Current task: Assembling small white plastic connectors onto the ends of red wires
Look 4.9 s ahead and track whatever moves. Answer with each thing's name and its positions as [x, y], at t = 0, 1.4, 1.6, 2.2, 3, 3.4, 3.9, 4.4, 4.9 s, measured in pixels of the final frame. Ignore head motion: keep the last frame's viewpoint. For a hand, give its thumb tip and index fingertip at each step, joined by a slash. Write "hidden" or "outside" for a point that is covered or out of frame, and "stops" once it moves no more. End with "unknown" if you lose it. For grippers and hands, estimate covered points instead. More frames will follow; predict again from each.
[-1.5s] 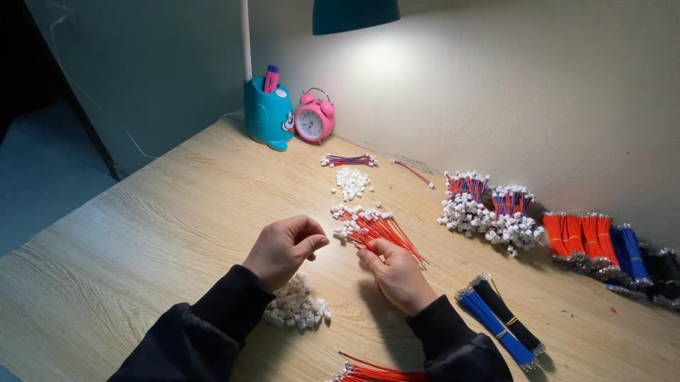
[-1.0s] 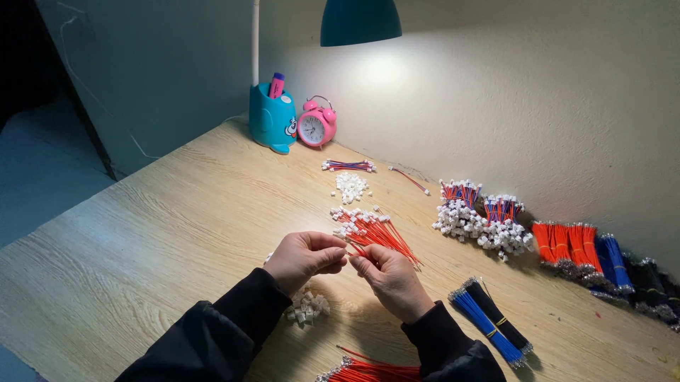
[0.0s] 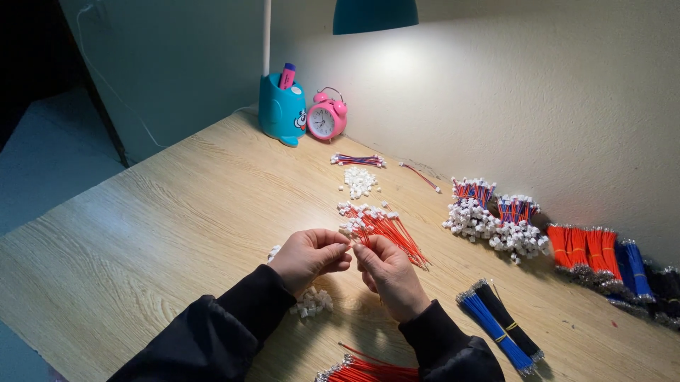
white plastic connector: [350, 245] [349, 252] [349, 251] [346, 247] [328, 249] hidden hidden hidden hidden
left hand: [348, 246]/[349, 246] [346, 253]/[344, 237] [345, 252]/[344, 236] [344, 247]/[345, 232] [341, 302]/[336, 294] [347, 249]/[347, 244] [338, 244]/[341, 236] stops

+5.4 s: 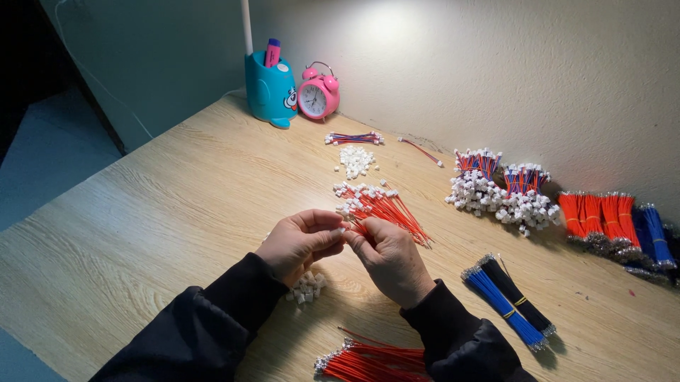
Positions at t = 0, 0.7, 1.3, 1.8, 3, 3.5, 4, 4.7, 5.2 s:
small bunch of red wires: [357, 226] [352, 233] [356, 234] [351, 238] [358, 230] [359, 232] [357, 230] [364, 223] [349, 243]
white plastic connector: [344, 227] [331, 241] hidden hidden hidden hidden hidden hidden hidden
left hand: [343, 233]/[340, 219] [336, 293]/[324, 271] [332, 241]/[332, 235] [344, 241]/[344, 235] [339, 237]/[340, 218] [343, 240]/[343, 220] [344, 240]/[344, 220] [313, 260]/[312, 247] [314, 257]/[312, 254]
right hand: [350, 232]/[354, 242] [351, 231]/[351, 240] [352, 240]/[352, 250] [344, 245]/[346, 254] [352, 237]/[356, 248] [354, 243]/[358, 250] [352, 238]/[352, 247] [367, 219]/[362, 216] [348, 252]/[348, 256]

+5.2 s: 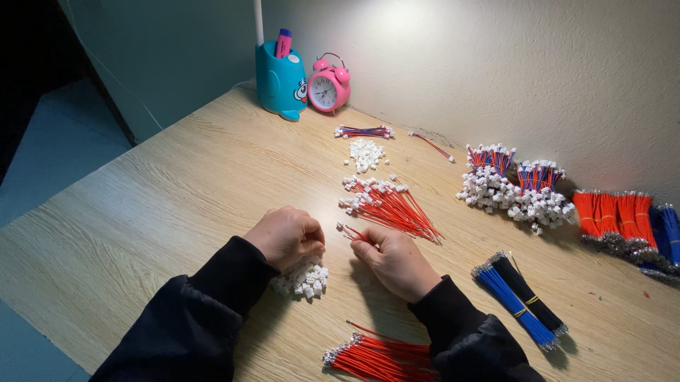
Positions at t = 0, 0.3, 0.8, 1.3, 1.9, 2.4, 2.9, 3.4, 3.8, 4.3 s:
small bunch of red wires: [357, 236] [365, 220] [365, 223] [365, 221] [366, 219] [365, 221] [367, 217] [367, 218] [367, 219] [373, 215]
left hand: [321, 249]/[320, 246] [314, 245]/[314, 236] [329, 276]/[325, 269] [335, 214]/[337, 217] [344, 218]/[344, 220] [343, 213]/[347, 224] [342, 214]/[349, 214] [340, 214]/[345, 217] [347, 221]/[349, 220] [323, 229]/[324, 215]
right hand: [356, 245]/[356, 249] [363, 229]/[362, 236] [362, 228]/[362, 236] [357, 228]/[355, 231] [358, 225]/[357, 228] [351, 234]/[353, 233] [362, 225]/[361, 226] [359, 227]/[359, 227] [359, 230]/[360, 231] [374, 217]/[367, 221]

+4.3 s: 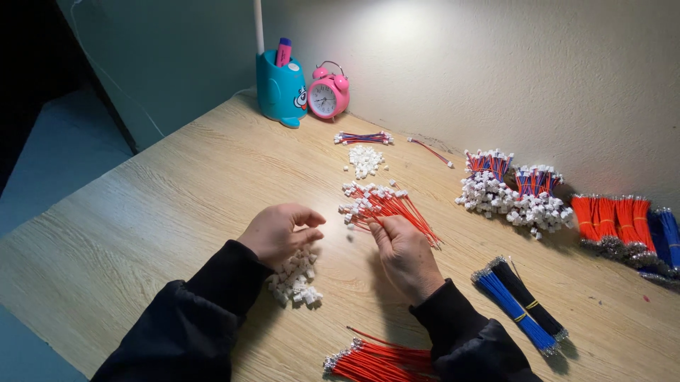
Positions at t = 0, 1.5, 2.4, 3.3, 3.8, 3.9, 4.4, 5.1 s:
small bunch of red wires: [372, 221] [363, 226] [360, 229] [361, 233] [360, 230] [357, 227] [355, 237] [345, 247]
white plastic connector: hidden [344, 227] [348, 230] [351, 235] [348, 231] [348, 230] [347, 247] hidden
left hand: [322, 235]/[323, 221] [341, 226]/[346, 224] [345, 228]/[348, 224] [350, 233]/[353, 230] [349, 228]/[353, 224] [344, 228]/[347, 221] [313, 255]/[315, 242] [330, 317]/[328, 308]
right hand: [373, 223]/[366, 227] [358, 236]/[357, 237] [356, 239]/[361, 243] [354, 238]/[357, 243] [354, 236]/[356, 240] [352, 236]/[354, 240] [354, 232]/[350, 221] [342, 251]/[345, 256]

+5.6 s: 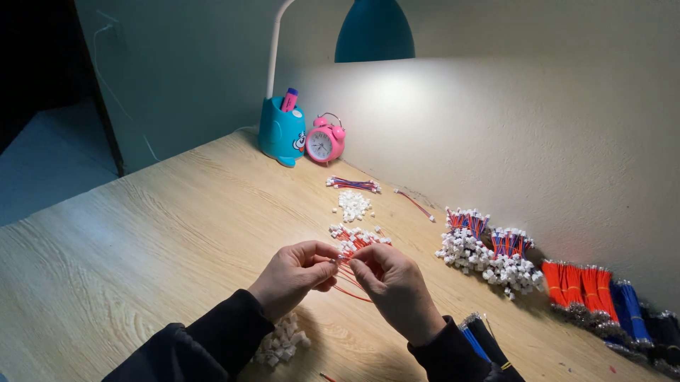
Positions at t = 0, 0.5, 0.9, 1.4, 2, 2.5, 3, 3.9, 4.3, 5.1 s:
small bunch of red wires: [354, 276] [347, 280] [346, 280] [345, 279] [345, 279] [347, 277] [348, 274] [337, 278] stops
white plastic connector: hidden hidden [337, 269] [337, 266] [335, 267] [337, 272] [329, 281] hidden hidden hidden
left hand: [338, 264]/[340, 260] [341, 271]/[341, 272] [339, 270]/[344, 259] [336, 270]/[335, 262] [331, 272]/[328, 260] [338, 277]/[332, 267] [329, 279]/[335, 255] [318, 271]/[318, 268] [322, 284]/[319, 269] [325, 287]/[321, 271]
right hand: [351, 265]/[352, 267] [346, 272]/[347, 276] [347, 274]/[350, 279] [347, 273]/[350, 279] [348, 275]/[351, 285] [348, 278]/[351, 286] [357, 264]/[351, 266] [336, 287]/[338, 294] [338, 285]/[341, 294] [338, 284]/[347, 296]

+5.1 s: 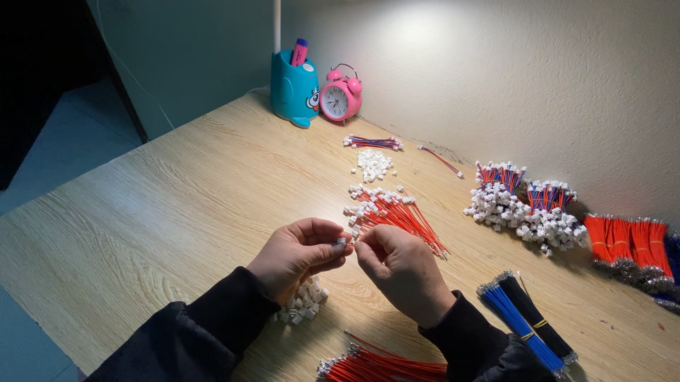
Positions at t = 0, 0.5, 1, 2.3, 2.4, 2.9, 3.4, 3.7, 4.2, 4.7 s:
small bunch of red wires: [359, 237] [356, 236] [367, 245] [381, 262] [381, 262] [381, 262] hidden hidden hidden hidden
thick bunch of red wires: hidden hidden hidden [377, 315] [377, 312] [399, 284] [363, 261] [365, 249] [367, 236] [369, 239]
left hand: [345, 249]/[340, 234] [347, 246]/[347, 239] [332, 247]/[339, 236] outside outside outside/[373, 357] [333, 254]/[353, 230] [327, 301]/[328, 276] [330, 270]/[329, 263] [357, 247]/[354, 245]
right hand: [359, 246]/[368, 257] [353, 245]/[359, 257] [372, 245]/[369, 239] [389, 330]/[395, 335] [392, 325]/[392, 328] [407, 298]/[395, 300] [359, 270]/[363, 285] [361, 261]/[363, 261] [359, 248]/[358, 253] [360, 253]/[360, 256]

